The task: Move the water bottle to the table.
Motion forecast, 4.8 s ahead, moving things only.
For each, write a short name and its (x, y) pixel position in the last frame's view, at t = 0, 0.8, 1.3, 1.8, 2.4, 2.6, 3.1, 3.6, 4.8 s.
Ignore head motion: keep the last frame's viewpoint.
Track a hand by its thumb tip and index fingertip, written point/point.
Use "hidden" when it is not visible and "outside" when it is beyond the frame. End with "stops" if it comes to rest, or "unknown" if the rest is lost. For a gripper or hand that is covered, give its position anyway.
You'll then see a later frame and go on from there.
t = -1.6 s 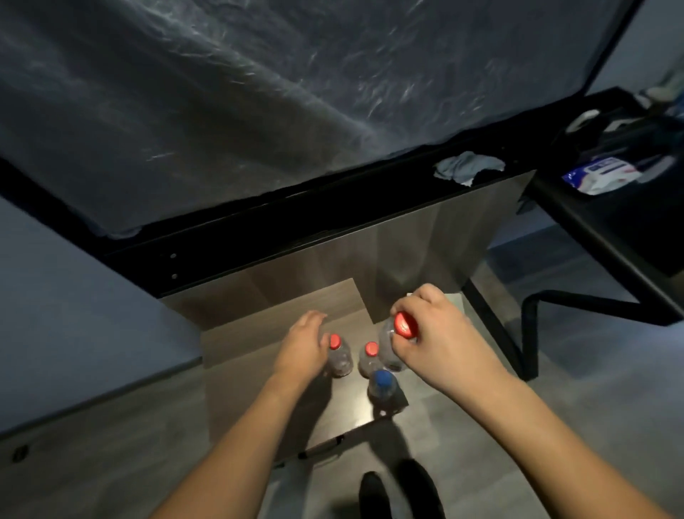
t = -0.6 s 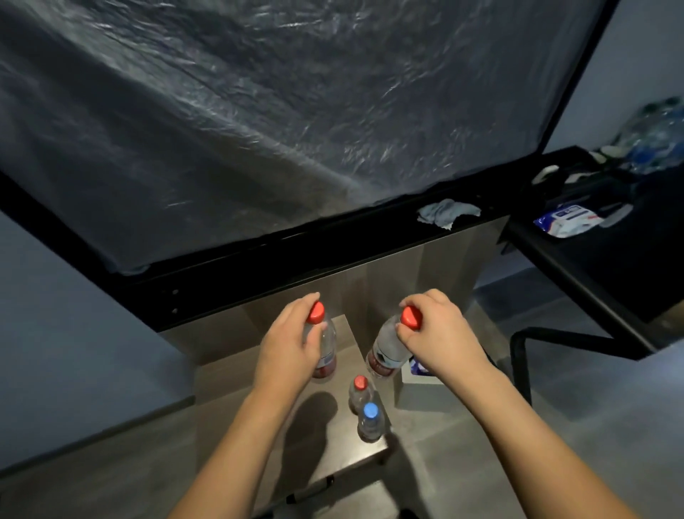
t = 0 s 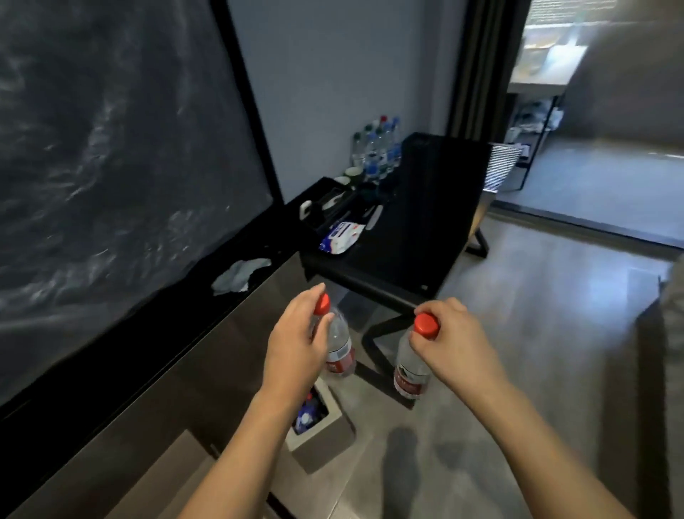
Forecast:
red-capped water bottle with red label: (415, 362) (593, 259) (624, 197) (624, 148) (549, 95) (520, 88) (441, 94) (405, 114) (454, 73)
red-capped water bottle with red label: (336, 339) (521, 261) (555, 216) (558, 170) (511, 138) (487, 132) (439, 147) (412, 157) (385, 160)
left hand: (329, 315)/(323, 283) (533, 237)/(531, 216) (569, 188)/(572, 171) (572, 140)/(572, 126) (523, 106)/(518, 97) (502, 98)/(496, 90) (449, 112)/(443, 99) (419, 120)/(412, 112) (460, 96)/(450, 94)
right hand: (413, 332)/(410, 316) (592, 253)/(593, 245) (618, 194)/(619, 190) (616, 148)/(619, 142) (542, 98)/(541, 93) (512, 90)/(506, 88) (433, 96)/(426, 95) (396, 117)/(390, 118) (464, 88)/(451, 81)

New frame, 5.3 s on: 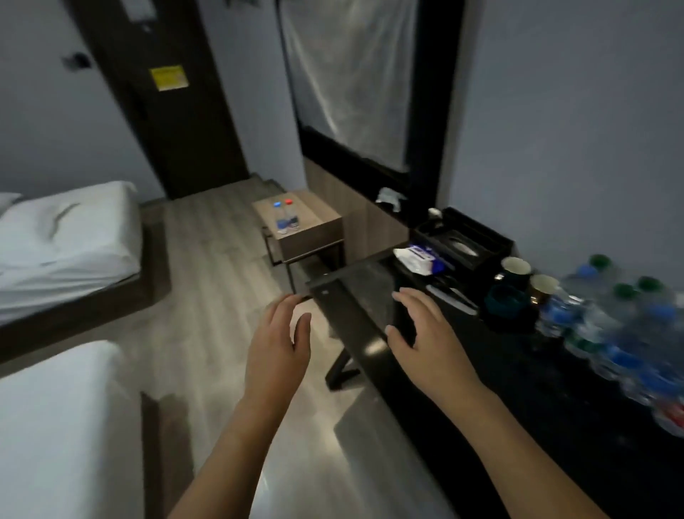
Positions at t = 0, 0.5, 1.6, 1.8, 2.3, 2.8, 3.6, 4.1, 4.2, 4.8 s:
red-capped water bottle with green and white label: (292, 213) (292, 213) (292, 213) (292, 213) (292, 213) (292, 213) (288, 212) (276, 187) (278, 187) (277, 219)
blue-capped water bottle: (281, 217) (281, 217) (281, 217) (281, 217) (281, 217) (276, 216) (275, 210) (269, 186) (269, 187) (235, 238)
left hand: (307, 314)/(301, 295) (179, 267)/(178, 255) (169, 158)/(169, 153) (187, 157)/(188, 153) (229, 157)/(232, 154) (249, 178)/(253, 183) (283, 198)/(286, 199) (266, 172)/(278, 168) (267, 174)/(280, 168) (272, 193)/(273, 193)
right hand: (388, 323)/(391, 286) (240, 269)/(243, 246) (203, 166)/(208, 157) (220, 166)/(226, 159) (262, 182)/(268, 183) (272, 205)/(278, 205) (270, 200)/(273, 199) (267, 174)/(271, 174) (266, 176)/(271, 175) (233, 223)/(235, 222)

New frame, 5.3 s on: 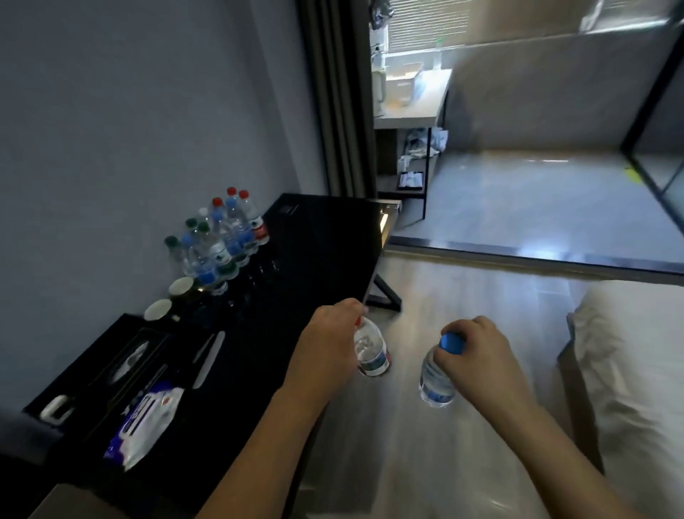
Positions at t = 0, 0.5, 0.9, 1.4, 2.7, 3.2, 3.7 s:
red-capped water bottle with green and white label: (370, 347) (431, 225) (418, 188) (368, 166) (277, 204) (266, 204) (265, 198)
blue-capped water bottle: (440, 373) (473, 243) (450, 197) (395, 160) (252, 197) stops
left hand: (351, 336)/(362, 311) (428, 208)/(429, 199) (408, 172)/(415, 163) (358, 152)/(360, 148) (273, 197)/(267, 190) (264, 199)/(258, 192) (262, 191)/(255, 186)
right hand: (439, 349)/(440, 337) (471, 222)/(473, 216) (446, 179)/(448, 174) (390, 149)/(388, 146) (248, 197)/(242, 197) (257, 186)/(247, 184) (267, 178)/(257, 176)

